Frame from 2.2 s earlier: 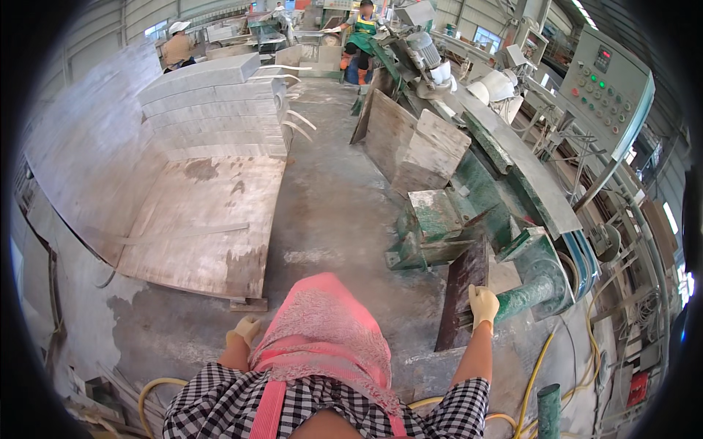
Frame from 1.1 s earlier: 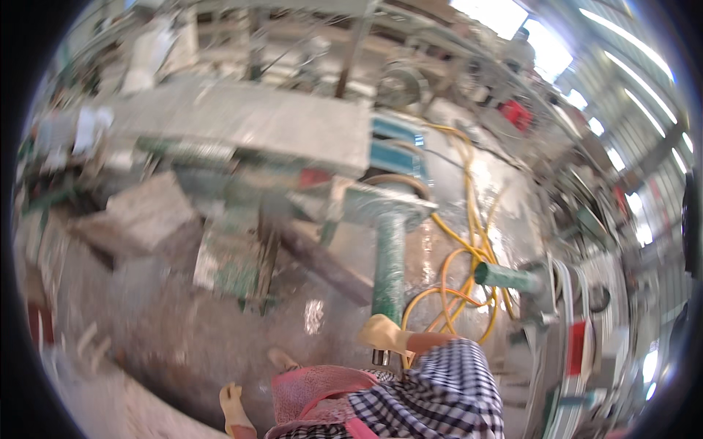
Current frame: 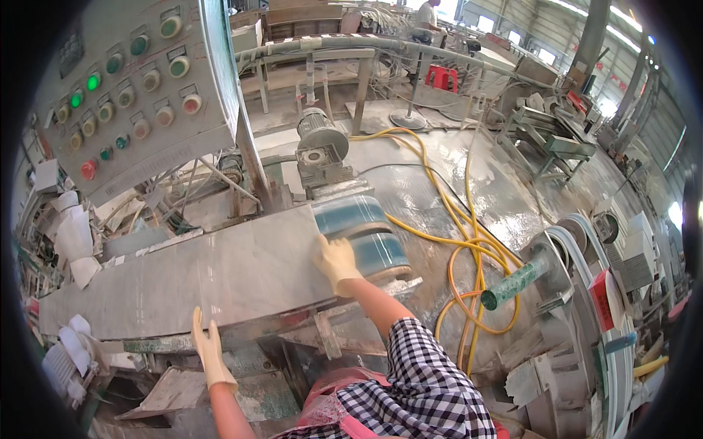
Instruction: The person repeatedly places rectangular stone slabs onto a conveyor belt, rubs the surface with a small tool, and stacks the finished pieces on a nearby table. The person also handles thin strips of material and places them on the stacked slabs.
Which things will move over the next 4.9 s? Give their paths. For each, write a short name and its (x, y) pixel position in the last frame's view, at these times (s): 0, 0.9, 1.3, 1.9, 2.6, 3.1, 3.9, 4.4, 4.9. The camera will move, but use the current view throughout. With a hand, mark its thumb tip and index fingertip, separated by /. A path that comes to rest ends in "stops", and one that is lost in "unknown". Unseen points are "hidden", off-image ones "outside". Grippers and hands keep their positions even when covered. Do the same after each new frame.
bunch of grey stone tiles: (309, 255) (303, 236) (309, 234) (312, 238) (316, 237) (287, 246) stops
grey stone tile: (271, 263) (271, 263) (271, 263) (279, 263) (282, 256) (279, 252) hidden hidden hidden
grey stone tile: hidden hidden hidden (242, 271) (242, 271) (242, 271) (249, 268) (272, 253) hidden
left hand: (212, 321)/(198, 307) (240, 306)/(219, 292) (247, 285)/(234, 276) (304, 255)/(276, 235) (288, 245)/(268, 230) (274, 241)/(274, 243) (266, 256)/(249, 241) (266, 240)/(272, 241) (246, 271)/(220, 248)
right hand: (317, 254)/(322, 239) (309, 251)/(309, 245) (319, 251)/(318, 243) (318, 255)/(318, 245) (321, 255)/(321, 241) (284, 254)/(291, 248) (288, 263)/(294, 254) (275, 257)/(294, 252) (288, 254)/(295, 250)

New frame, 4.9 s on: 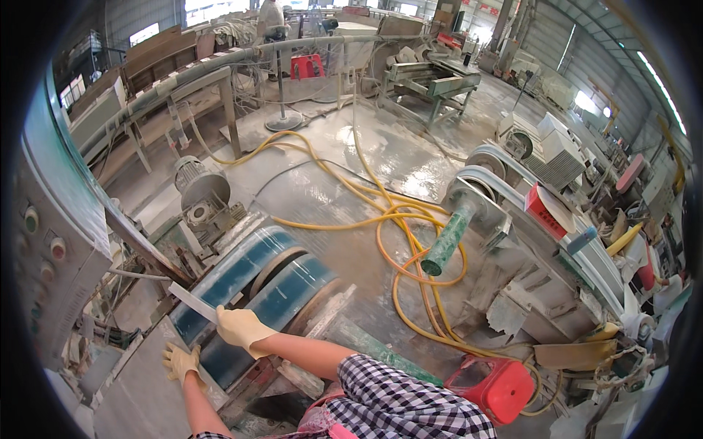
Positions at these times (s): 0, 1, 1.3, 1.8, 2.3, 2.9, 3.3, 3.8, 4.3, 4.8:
bunch of grey stone tiles: (214, 316) (221, 312) (219, 312) (220, 310) (221, 309) (225, 309) stops
grey stone tile: (181, 368) (214, 325) hidden hidden hidden hidden hidden hidden hidden hidden
grey stone tile: hidden hidden (149, 403) (149, 403) (149, 403) (149, 403) (153, 398) (157, 395) (181, 363) hidden
left hand: (198, 352)/(165, 343) (200, 317)/(209, 313) (183, 374)/(159, 369) (184, 371)/(159, 374) (165, 366)/(162, 366) (206, 315)/(212, 312) (167, 383)/(147, 382) (171, 386)/(147, 385) (165, 361)/(171, 359) (211, 310)/(219, 306)
right hand: (222, 324)/(226, 315) (217, 332)/(232, 312) (224, 327)/(233, 310) (225, 327)/(235, 309) (226, 324)/(235, 308) (222, 329)/(236, 305) (229, 324)/(238, 305) (230, 324)/(240, 300) stops

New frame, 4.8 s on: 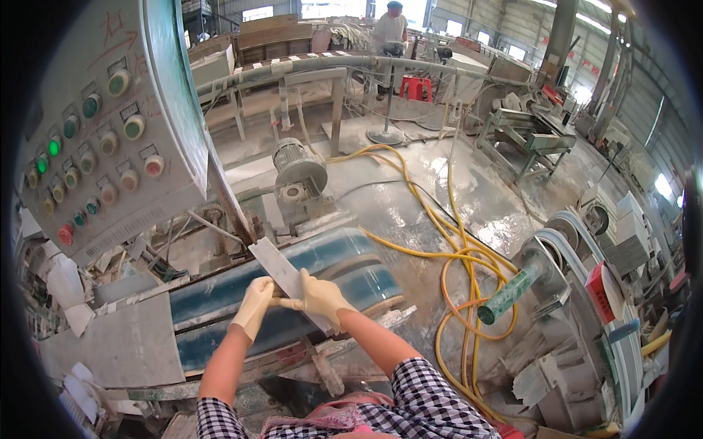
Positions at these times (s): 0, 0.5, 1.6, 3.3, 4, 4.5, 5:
bunch of grey stone tiles: (292, 283) (289, 281) (289, 317) (301, 331) outside hidden hidden
left hand: (276, 282)/(284, 281) (275, 265)/(284, 258) (231, 316)/(228, 302) (274, 363)/(270, 356) outside unknown
right hand: (283, 304)/(306, 280) (294, 302)/(305, 282) (331, 322)/(341, 284) (315, 318)/(303, 310) outside unknown

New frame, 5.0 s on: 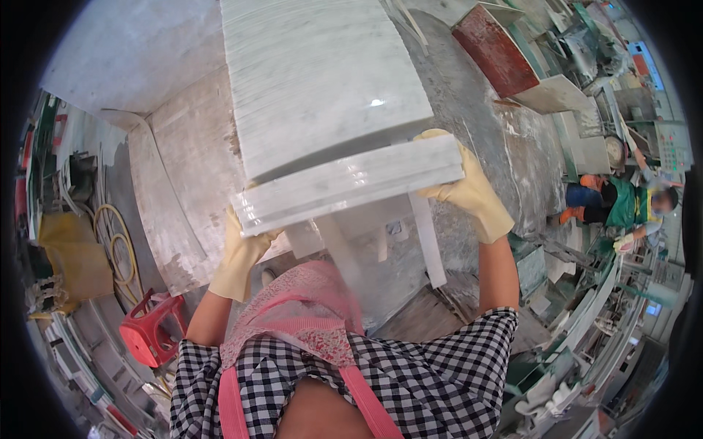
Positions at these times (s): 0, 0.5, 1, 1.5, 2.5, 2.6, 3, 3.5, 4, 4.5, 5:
bunch of grey stone tiles: (348, 183) (358, 172) (359, 165) (360, 164) (355, 170) (358, 168) (372, 158) (356, 171) (380, 178) stops
grey stone tile: hidden hidden hidden hidden hidden hidden hidden hidden hidden (364, 194) (380, 207)
left hand: (281, 222)/(261, 199) (289, 214)/(279, 196) (282, 197)/(274, 177) (282, 194)/(267, 176) (288, 175)/(290, 155) (276, 161)/(293, 157) (248, 170)/(270, 161) (272, 173)/(280, 164) (286, 194)/(278, 173) (295, 207)/(286, 204) (285, 194)/(273, 210)
right hand: (417, 193)/(426, 142) (421, 168)/(439, 113) (436, 139)/(429, 117) (446, 127)/(426, 122) (452, 118)/(432, 119) (453, 118)/(433, 120) (453, 120)/(446, 122) (458, 121)/(440, 123) (464, 130)/(441, 130) (439, 155)/(442, 148) (492, 131)/(488, 131)

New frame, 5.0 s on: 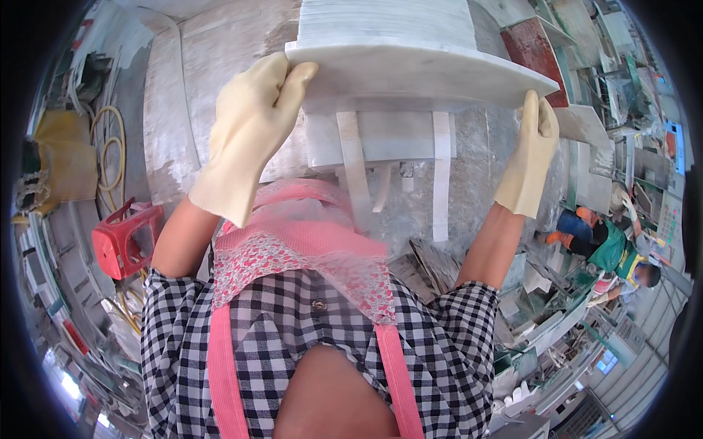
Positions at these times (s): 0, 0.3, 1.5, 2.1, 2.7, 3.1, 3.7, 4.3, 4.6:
grey stone tile: (423, 72) (388, 143) (380, 81) stops
left hand: (306, 72)/(285, 91) (309, 130)/(296, 152) (214, 167)/(217, 181) (209, 166)/(210, 173) (245, 153)/(242, 157) (261, 183)/(260, 182) (266, 213)/(266, 206) (275, 247)/(277, 238) (262, 245)/(264, 237)
right hand: (524, 95)/(518, 97) (465, 133)/(472, 143) (440, 261)/(434, 257) (325, 313)/(324, 312) (260, 332)/(260, 327) (206, 334)/(207, 330) (177, 329)/(182, 328) (156, 319)/(163, 319) (153, 322)/(159, 323)

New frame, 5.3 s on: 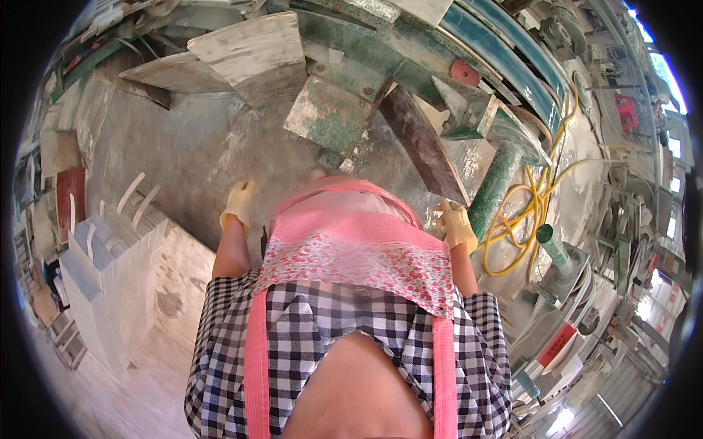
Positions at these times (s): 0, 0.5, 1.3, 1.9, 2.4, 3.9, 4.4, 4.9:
bunch of grey stone tiles: (428, 7) (428, 7) (431, 12) outside (451, 0) (452, 8) outside (446, 2)
left hand: (251, 180)/(252, 183) (260, 155)/(263, 158) (267, 173)/(269, 178) (269, 165)/(271, 169) (283, 44)/(281, 44) outside outside outside
right hand: (442, 203)/(435, 212) (486, 86)/(476, 94) outside/(454, 4) outside (463, 9)/(461, 6) (470, 15)/(472, 11) (470, 5)/(469, 4) (470, 6)/(468, 5)

